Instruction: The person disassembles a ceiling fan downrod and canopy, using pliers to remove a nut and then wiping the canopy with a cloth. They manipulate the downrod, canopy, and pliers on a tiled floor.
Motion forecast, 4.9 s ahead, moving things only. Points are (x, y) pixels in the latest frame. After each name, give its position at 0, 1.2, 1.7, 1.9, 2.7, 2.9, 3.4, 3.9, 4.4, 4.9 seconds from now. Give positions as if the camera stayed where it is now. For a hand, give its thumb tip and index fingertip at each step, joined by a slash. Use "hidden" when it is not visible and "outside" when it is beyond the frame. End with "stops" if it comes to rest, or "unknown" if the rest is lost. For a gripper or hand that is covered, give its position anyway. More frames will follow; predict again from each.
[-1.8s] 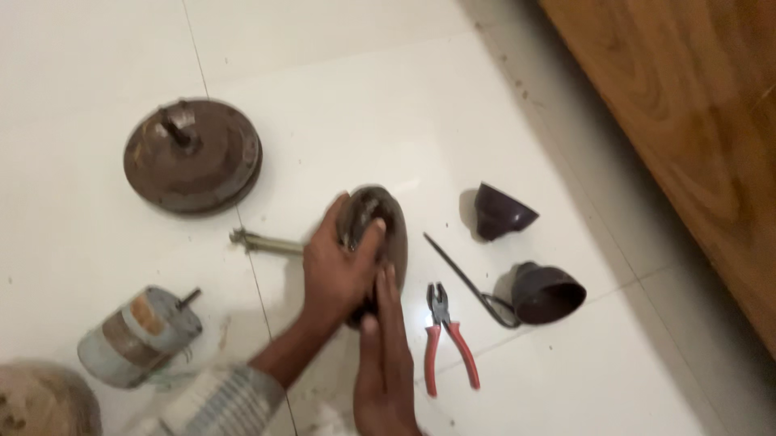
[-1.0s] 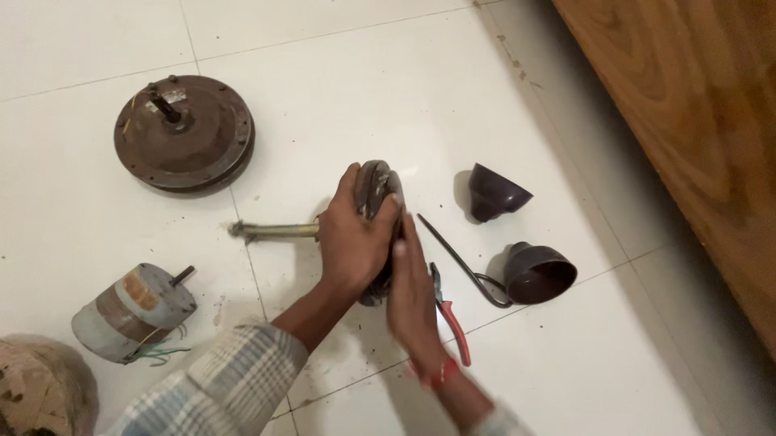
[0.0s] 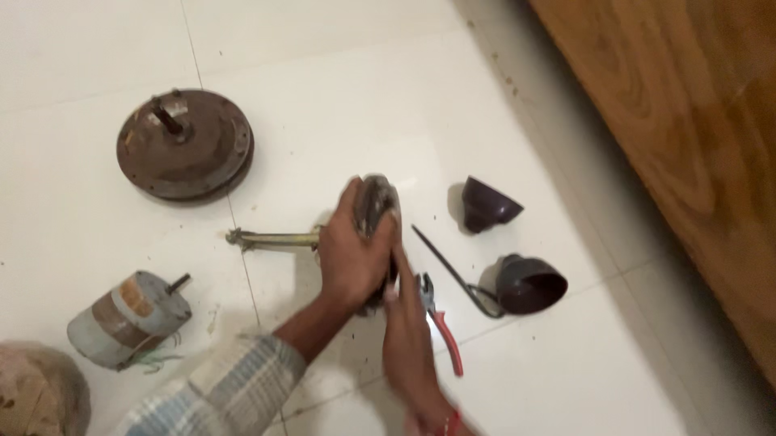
brown ceiling fan motor with attached downrod: (375, 230) (382, 217) (382, 218) (384, 214) (371, 221) (372, 219) (355, 234) (370, 235) stops
left hand: (391, 215)/(353, 178) (400, 218)/(369, 180) (399, 217)/(370, 176) (404, 212)/(368, 174) (387, 219)/(351, 180) (390, 216)/(353, 176) (361, 232)/(326, 194) (381, 240)/(344, 196) (382, 236)/(345, 197) (376, 240)/(341, 203)
right hand: (398, 281)/(397, 247) (396, 275)/(398, 255) (398, 269)/(404, 249) (406, 260)/(402, 247) (395, 262)/(382, 245) (395, 262)/(400, 224) (382, 250)/(388, 230) (399, 285)/(398, 260) (403, 268)/(391, 240) (401, 271)/(400, 255)

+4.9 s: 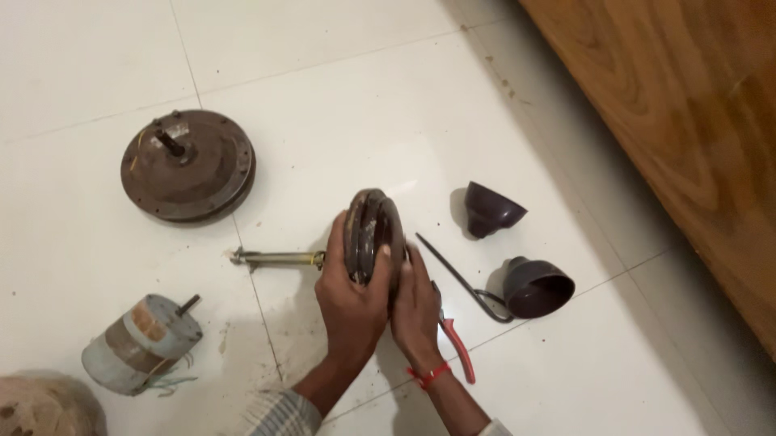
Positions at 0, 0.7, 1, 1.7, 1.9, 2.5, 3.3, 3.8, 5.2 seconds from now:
brown ceiling fan motor with attached downrod: (373, 247) (390, 243) (387, 243) (377, 247) (381, 243) (364, 242) (366, 253) (363, 261) (355, 277)
left hand: (381, 250)/(345, 215) (406, 254)/(369, 211) (403, 253)/(367, 210) (389, 250)/(351, 213) (393, 247)/(355, 209) (373, 241)/(331, 208) (372, 268)/(330, 233) (375, 276)/(325, 243) (384, 296)/(343, 244)
right hand: (408, 278)/(405, 262) (417, 289)/(414, 266) (414, 290)/(413, 264) (408, 289)/(408, 254) (408, 288)/(406, 253) (397, 289)/(396, 257) (385, 292)/(398, 256) (394, 284)/(402, 260) (341, 242)/(335, 216)

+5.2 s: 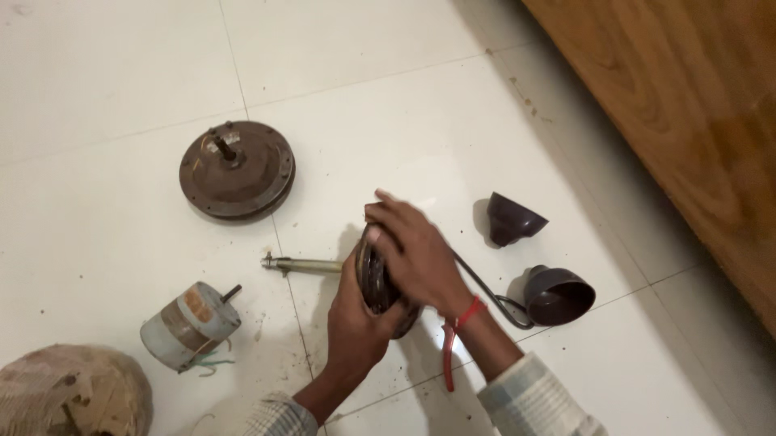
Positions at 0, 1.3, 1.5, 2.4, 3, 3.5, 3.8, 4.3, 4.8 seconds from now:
brown ceiling fan motor with attached downrod: (381, 279) (387, 271) (386, 279) (440, 279) (437, 276) (429, 299) (435, 304) (427, 299) (444, 289)
piece of brown sandpaper: (371, 216) (388, 217) (380, 249) (461, 224) (446, 231) (431, 272) (450, 254) (421, 277) (457, 244)
left hand: (408, 297)/(370, 247) (409, 299)/(373, 239) (411, 298)/(373, 245) (431, 323)/(412, 259) (436, 309)/(421, 249) (442, 328)/(417, 255) (445, 350)/(416, 273) (441, 322)/(421, 259) (450, 336)/(418, 268)
right hand: (370, 243)/(365, 219) (388, 251)/(377, 238) (389, 261)/(378, 245) (457, 252)/(441, 229) (460, 258)/(450, 234) (453, 295)/(440, 260) (466, 269)/(448, 247) (441, 299)/(423, 272) (474, 272)/(445, 257)

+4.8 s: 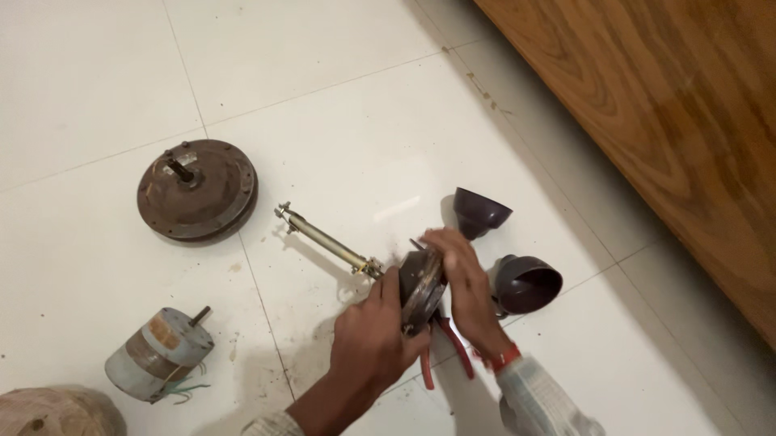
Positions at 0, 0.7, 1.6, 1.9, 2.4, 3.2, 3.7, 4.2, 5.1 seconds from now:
brown ceiling fan motor with attached downrod: (420, 288) (415, 277) (402, 302) (418, 290) (408, 298) (419, 282) (416, 297) (406, 290) (408, 301)
piece of brown sandpaper: (428, 242) (420, 225) (390, 276) (421, 239) (390, 269) (419, 237) (424, 249) (405, 251) (393, 251)
left hand: (429, 334)/(393, 270) (423, 326)/(383, 273) (427, 326)/(386, 265) (429, 328)/(394, 263) (424, 312)/(389, 271) (425, 322)/(388, 264) (424, 338)/(388, 271) (410, 334)/(376, 290) (419, 314)/(401, 267)
right hand: (447, 268)/(418, 256) (434, 246)/(408, 244) (425, 256)/(400, 251) (434, 242)/(407, 242) (422, 265)/(396, 250) (445, 253)/(413, 243) (450, 250)/(422, 233) (425, 278)/(400, 256) (416, 284)/(385, 252)

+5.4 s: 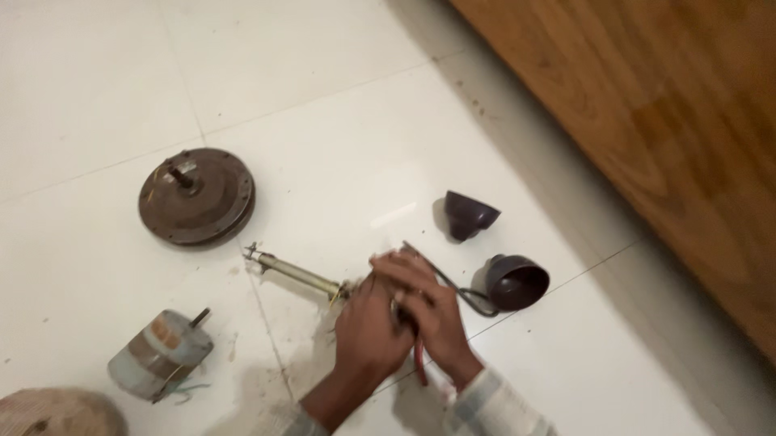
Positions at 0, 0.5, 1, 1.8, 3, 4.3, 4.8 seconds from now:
brown ceiling fan motor with attached downrod: (399, 305) (403, 294) (418, 305) (424, 310) (413, 311) (421, 304) (426, 305)
piece of brown sandpaper: (381, 265) (385, 249) (423, 260) (433, 294) (424, 300) (436, 285) (446, 273)
left hand: (409, 309)/(395, 260) (411, 313)/(392, 285) (428, 328)/(407, 269) (433, 335)/(416, 276) (419, 338)/(410, 275) (431, 337)/(413, 276) (429, 340)/(419, 276)
right hand: (405, 293)/(379, 263) (404, 276)/(402, 225) (423, 277)/(423, 245) (446, 298)/(436, 292) (441, 293)/(432, 296) (453, 290)/(440, 290) (457, 285)/(447, 286)

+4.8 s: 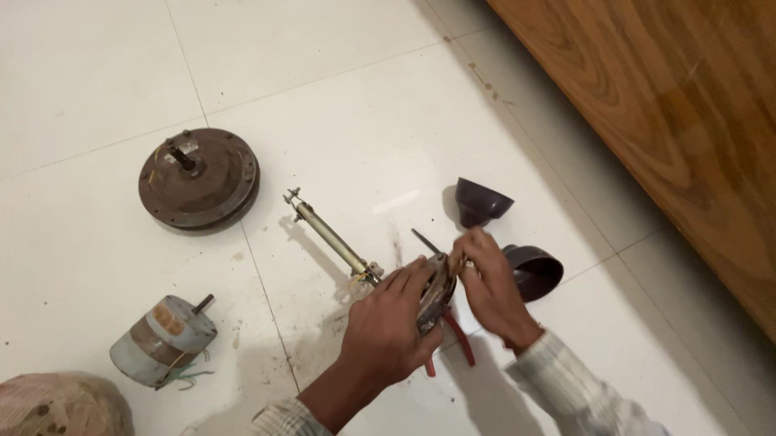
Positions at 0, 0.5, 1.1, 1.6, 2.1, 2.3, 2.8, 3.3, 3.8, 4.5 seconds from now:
brown ceiling fan motor with attached downrod: (434, 294) (430, 294) (430, 302) (435, 305) (421, 290) (424, 294) (420, 281) (417, 292) (418, 283) (411, 301)
piece of brown sandpaper: (456, 263) (467, 262) (446, 270) (454, 281) (445, 259) (448, 259) (443, 249) (441, 262) (457, 258) (427, 275)
left hand: (437, 330)/(427, 265) (440, 322)/(426, 261) (441, 318)/(422, 255) (439, 331)/(430, 266) (432, 310)/(406, 248) (436, 317)/(416, 248) (426, 312)/(402, 254) (426, 313)/(410, 249) (431, 310)/(407, 246) (423, 320)/(403, 255)
right hand: (466, 275)/(457, 275) (473, 264)/(471, 251) (446, 278)/(438, 256) (441, 283)/(448, 275) (427, 262)/(435, 261) (434, 257)/(441, 254) (431, 252)/(438, 254) (426, 261)/(435, 268) (438, 259)/(442, 265) (418, 271)/(425, 271)

